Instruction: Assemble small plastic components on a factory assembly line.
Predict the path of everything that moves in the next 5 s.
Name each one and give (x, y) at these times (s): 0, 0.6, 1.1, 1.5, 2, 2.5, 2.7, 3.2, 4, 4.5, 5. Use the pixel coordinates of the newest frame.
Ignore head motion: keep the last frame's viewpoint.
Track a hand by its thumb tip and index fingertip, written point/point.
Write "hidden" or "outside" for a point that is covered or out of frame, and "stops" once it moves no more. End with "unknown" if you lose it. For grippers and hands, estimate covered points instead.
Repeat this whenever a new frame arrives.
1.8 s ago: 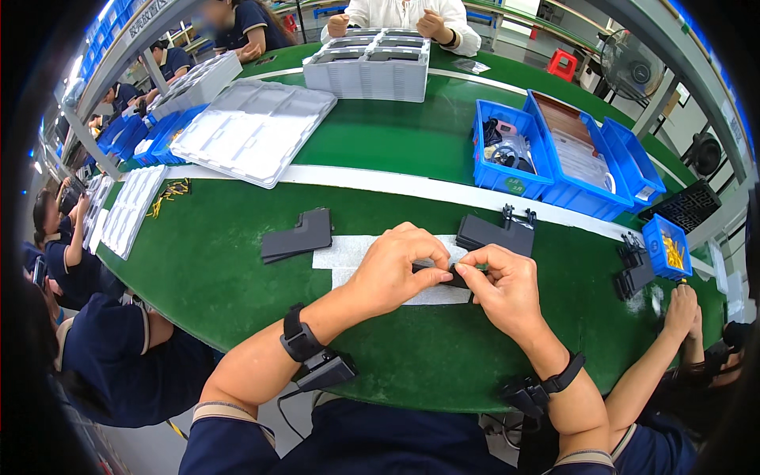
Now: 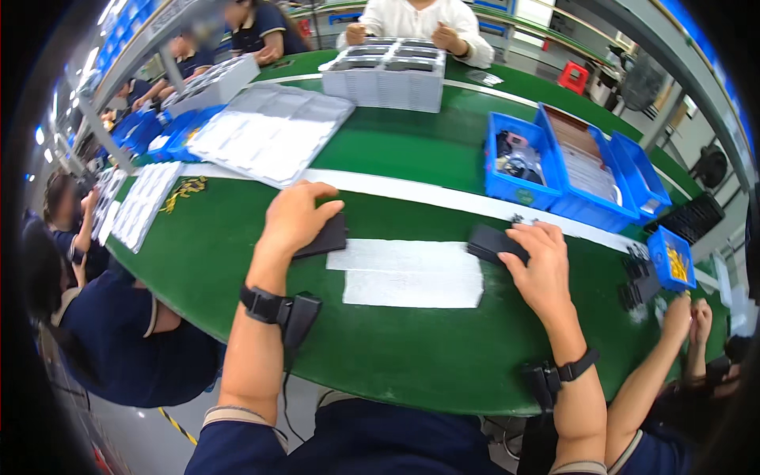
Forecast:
black L-shaped plastic housing: (499, 245) (469, 254) (455, 274) (453, 277) (452, 276) (454, 279) (454, 281) (448, 275) (445, 273) (454, 281) (456, 284)
left hand: (342, 206)/(336, 197) (451, 262)/(449, 234) (435, 279)/(448, 253) (450, 267)/(448, 261) (453, 258)/(450, 260) (458, 274)/(456, 266) (460, 278)/(456, 272) (456, 270)/(455, 261) (457, 275)/(454, 255) (454, 279)/(444, 269) (456, 279)/(450, 274)
right hand: (506, 255)/(513, 235) (485, 277)/(485, 253) (483, 268)/(489, 253) (484, 270)/(480, 261) (492, 270)/(484, 260) (483, 274)/(483, 271) (480, 277)/(480, 273) (473, 274)/(475, 265) (467, 275)/(467, 262) (469, 276)/(470, 265) (469, 274)/(470, 272)

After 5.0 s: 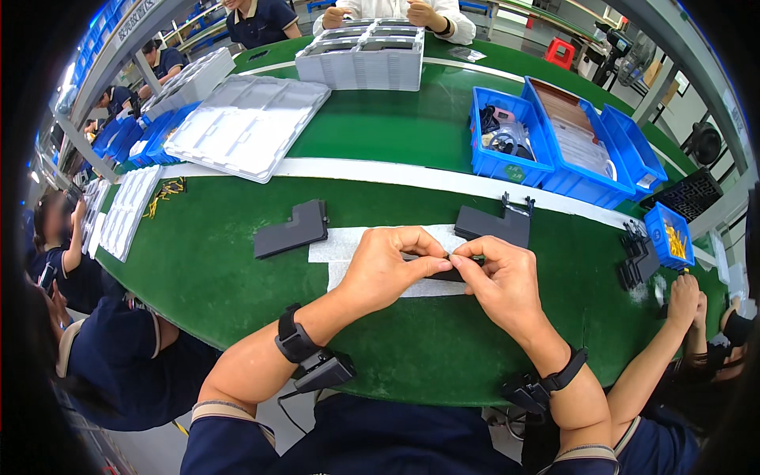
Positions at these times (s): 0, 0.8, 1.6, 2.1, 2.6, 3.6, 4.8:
black L-shaped plastic housing: (444, 270) (447, 270) (419, 280) (425, 285) (454, 297) (441, 292) (467, 278)
left hand: (444, 264)/(438, 258) (446, 265)/(447, 254) (519, 290)/(518, 292) (557, 303)/(561, 299) (485, 263)/(483, 258) (420, 234)/(421, 229) (458, 274)/(457, 259)
right hand: (457, 258)/(459, 256) (459, 256)/(460, 258) (455, 248)/(447, 251) (432, 248)/(431, 249) (438, 249)/(440, 264) (436, 259)/(436, 258) (472, 257)/(474, 257)

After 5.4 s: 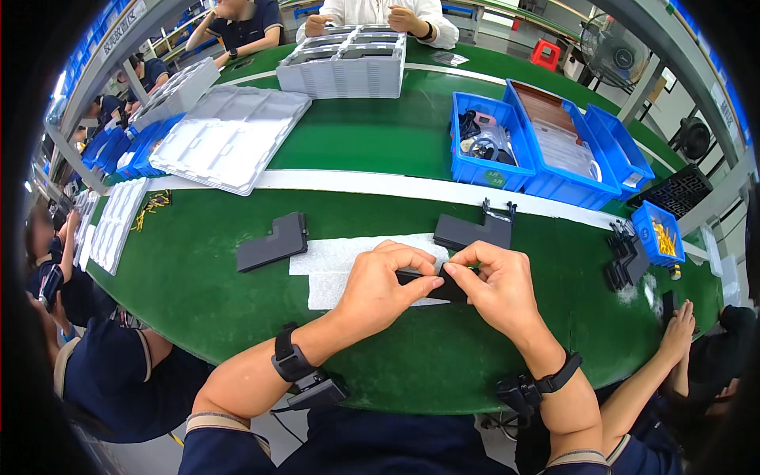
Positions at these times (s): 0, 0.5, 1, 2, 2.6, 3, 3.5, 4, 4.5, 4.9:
black L-shaped plastic housing: (439, 286) (432, 287) (414, 264) (279, 242) (272, 243) stops
black L-shaped plastic housing: (476, 232) (476, 232) (476, 232) (476, 232) (476, 232) (476, 232) (476, 232) (474, 234) (427, 263) (425, 267)
left hand: (435, 283)/(429, 273) (437, 282)/(435, 253) (432, 260)/(431, 247) (303, 209)/(300, 198) (432, 267)/(425, 273) (431, 265)/(424, 271) (430, 265)/(424, 263) (418, 247)/(420, 251) (404, 267)/(415, 247) (421, 261)/(422, 246)
right hand: (452, 266)/(456, 267) (443, 273)/(445, 264) (435, 272)/(444, 250) (427, 275)/(417, 271) (431, 278)/(435, 267) (435, 272)/(438, 265) (459, 249)/(463, 250) (473, 252)/(474, 223) (459, 256)/(469, 222) (455, 259)/(454, 249)

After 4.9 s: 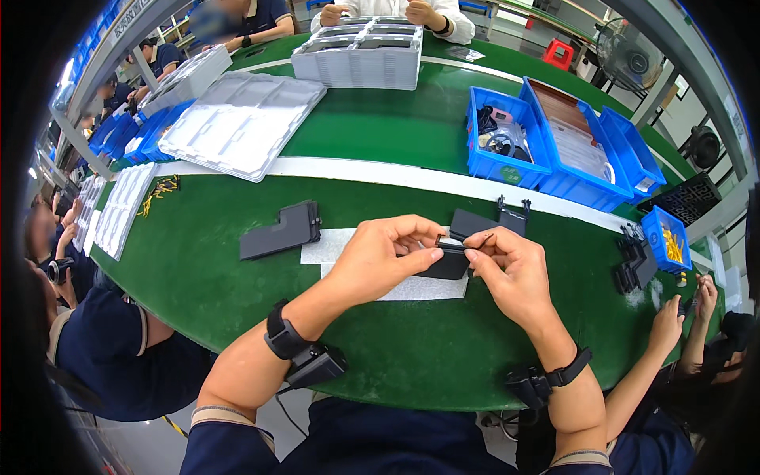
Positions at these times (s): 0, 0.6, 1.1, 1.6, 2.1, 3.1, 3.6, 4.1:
right hand: (471, 254)/(469, 243) (474, 253)/(470, 246) (484, 250)/(472, 240) (474, 255)/(475, 250) (462, 258)/(465, 254) (451, 259)/(454, 250) (447, 262)/(447, 248) (457, 258)/(458, 247)

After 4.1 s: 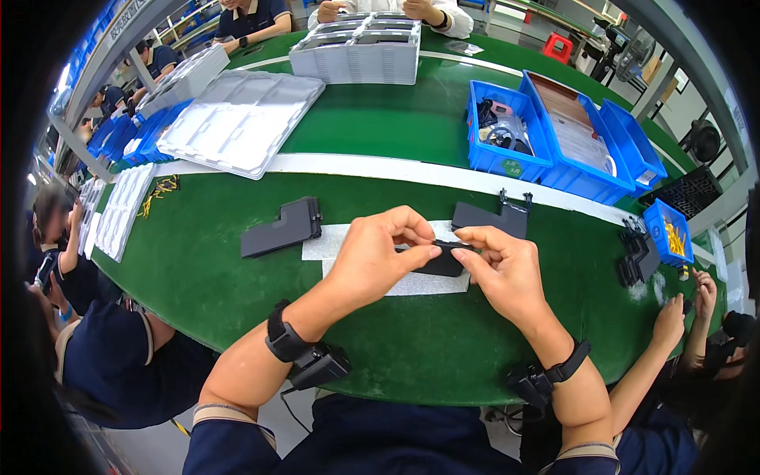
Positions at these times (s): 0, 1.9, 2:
left hand: (434, 254)/(427, 238) (442, 267)/(435, 253) (442, 268)/(437, 250)

